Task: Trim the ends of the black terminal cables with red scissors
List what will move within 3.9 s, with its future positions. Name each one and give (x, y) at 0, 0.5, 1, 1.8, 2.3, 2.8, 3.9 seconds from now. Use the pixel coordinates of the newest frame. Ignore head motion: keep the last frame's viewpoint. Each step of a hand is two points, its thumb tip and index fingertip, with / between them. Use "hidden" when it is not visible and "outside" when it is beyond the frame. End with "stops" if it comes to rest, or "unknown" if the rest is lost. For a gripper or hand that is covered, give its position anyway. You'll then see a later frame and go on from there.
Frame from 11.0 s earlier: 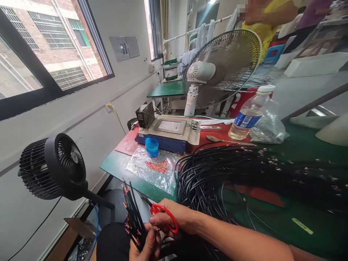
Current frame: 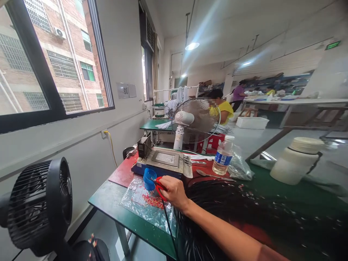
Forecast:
red scissors: (159, 187) outside outside outside outside outside outside
right hand: (158, 186)/(160, 190) outside outside outside outside outside outside

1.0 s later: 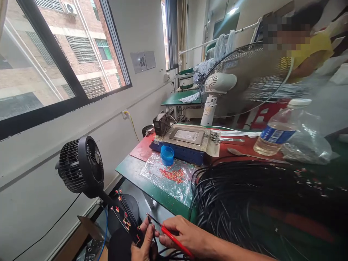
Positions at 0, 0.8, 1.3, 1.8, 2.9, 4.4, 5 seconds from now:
left hand: (152, 224)/(150, 217) (152, 223)/(150, 219) (151, 222)/(148, 220) (152, 223)/(150, 217) (149, 222)/(152, 224) stops
right hand: (161, 243)/(174, 243) (161, 234)/(173, 249) (160, 235)/(173, 252) (161, 230)/(171, 251) (162, 235)/(172, 256) (162, 238)/(175, 260) (162, 241)/(177, 250)

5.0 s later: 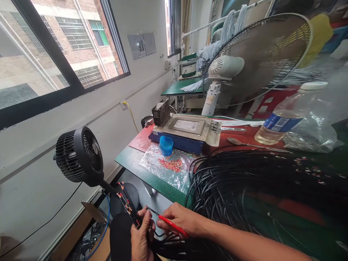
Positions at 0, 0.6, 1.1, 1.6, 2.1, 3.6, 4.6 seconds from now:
red scissors: (167, 222) (169, 206) (170, 202) (171, 201) (172, 202) (171, 222) (172, 219)
bundle of black terminal cables: (133, 213) (143, 214) (143, 213) (143, 212) (143, 214) (133, 219) (134, 214)
left hand: (148, 210)/(148, 209) (159, 213)/(157, 214) (159, 213)/(159, 215) (159, 212)/(160, 215) (161, 213)/(161, 215) (149, 211)/(149, 208) (153, 214)/(152, 211)
right hand: (158, 225)/(172, 232) (159, 214)/(162, 212) (163, 210)/(163, 212) (163, 210)/(162, 211) (165, 212)/(165, 214) (157, 223)/(170, 240) (157, 210)/(167, 237)

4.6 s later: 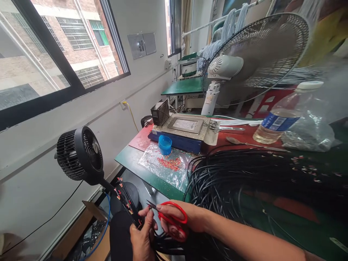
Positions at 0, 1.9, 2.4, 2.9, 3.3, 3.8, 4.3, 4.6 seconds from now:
red scissors: (170, 216) hidden hidden (166, 218) (166, 225) (166, 222) (167, 208) (168, 206)
bundle of black terminal cables: (133, 212) hidden hidden hidden (128, 217) (132, 215) (139, 217) (139, 217)

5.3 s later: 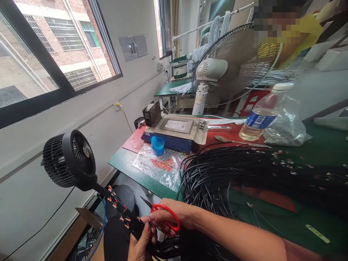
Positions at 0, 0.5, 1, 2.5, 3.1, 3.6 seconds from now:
right hand: (150, 215)/(162, 232) (147, 215)/(159, 230) (148, 214)/(159, 231) (150, 213)/(159, 226) (148, 221)/(158, 222) (147, 219)/(158, 220)

